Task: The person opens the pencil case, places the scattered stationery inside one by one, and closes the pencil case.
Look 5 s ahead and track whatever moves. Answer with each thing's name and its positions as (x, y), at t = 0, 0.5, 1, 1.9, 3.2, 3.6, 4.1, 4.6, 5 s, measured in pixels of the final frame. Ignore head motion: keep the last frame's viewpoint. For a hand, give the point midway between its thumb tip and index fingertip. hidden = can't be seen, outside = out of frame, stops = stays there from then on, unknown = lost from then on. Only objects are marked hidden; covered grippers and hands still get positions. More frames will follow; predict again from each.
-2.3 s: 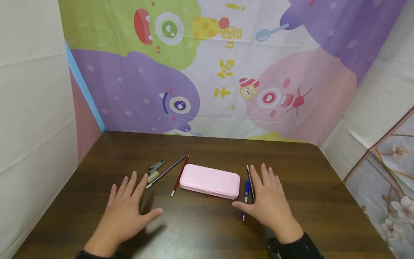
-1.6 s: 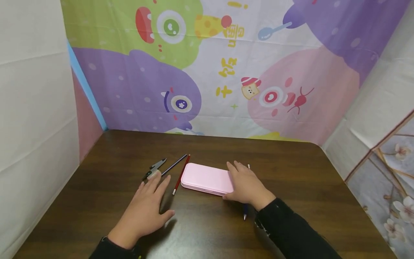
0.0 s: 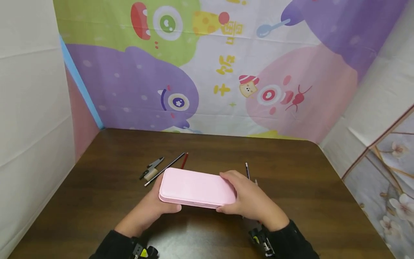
right hand: (216, 188) (218, 194) (212, 192) (202, 199) (195, 195) (209, 184) (223, 182) stops

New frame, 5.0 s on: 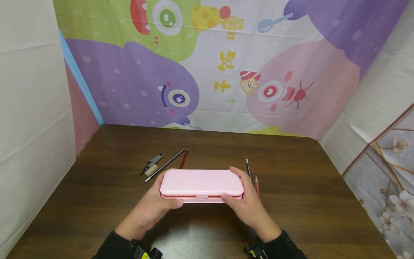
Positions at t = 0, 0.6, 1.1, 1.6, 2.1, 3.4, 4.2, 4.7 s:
pink pencil case: (202, 186) (203, 192) (205, 185) (205, 186) (204, 191) stops
left hand: (179, 182) (179, 188) (180, 192) (182, 194) (182, 201) stops
right hand: (223, 179) (226, 177) (230, 158) (225, 159) (224, 164) (225, 174) (224, 182) (224, 181)

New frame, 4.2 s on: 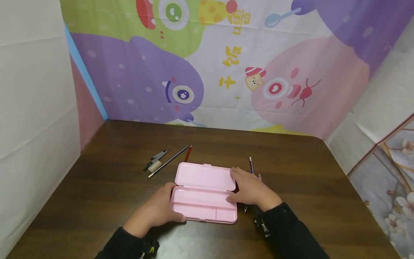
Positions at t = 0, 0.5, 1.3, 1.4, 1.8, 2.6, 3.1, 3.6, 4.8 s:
red and clear pen: hidden hidden (261, 195) (261, 195) (261, 195) (266, 196) (266, 192) (250, 184) (212, 188)
right hand: (225, 181) (226, 180) (256, 169) (257, 169) (256, 183) (260, 192) (260, 188) (245, 177) (207, 184)

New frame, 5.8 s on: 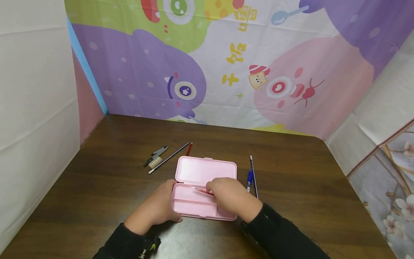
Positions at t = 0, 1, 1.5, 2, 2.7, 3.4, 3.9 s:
red and clear pen: (214, 193) (212, 199) stops
right hand: (208, 192) (208, 197) (207, 197) (208, 197) (218, 192) (256, 168) (254, 166)

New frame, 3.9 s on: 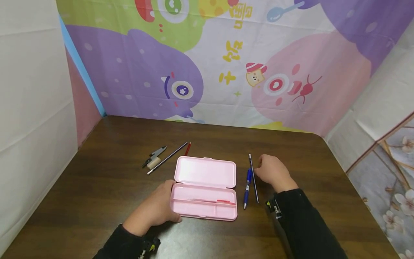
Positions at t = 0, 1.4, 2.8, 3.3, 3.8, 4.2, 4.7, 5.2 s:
dark pencil with white end: (254, 178) (259, 180) (227, 174) (214, 187) (209, 194) (207, 198) (203, 199) (203, 200)
right hand: (253, 165) (253, 174) (223, 172) (209, 184) (205, 192) (206, 196) (201, 196) (201, 197)

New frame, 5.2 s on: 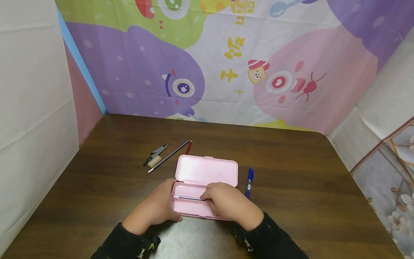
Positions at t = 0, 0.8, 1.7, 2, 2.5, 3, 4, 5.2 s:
blue pen: (249, 186) (249, 186) (249, 186) (249, 186) (249, 186) (251, 189) (256, 184) (235, 180)

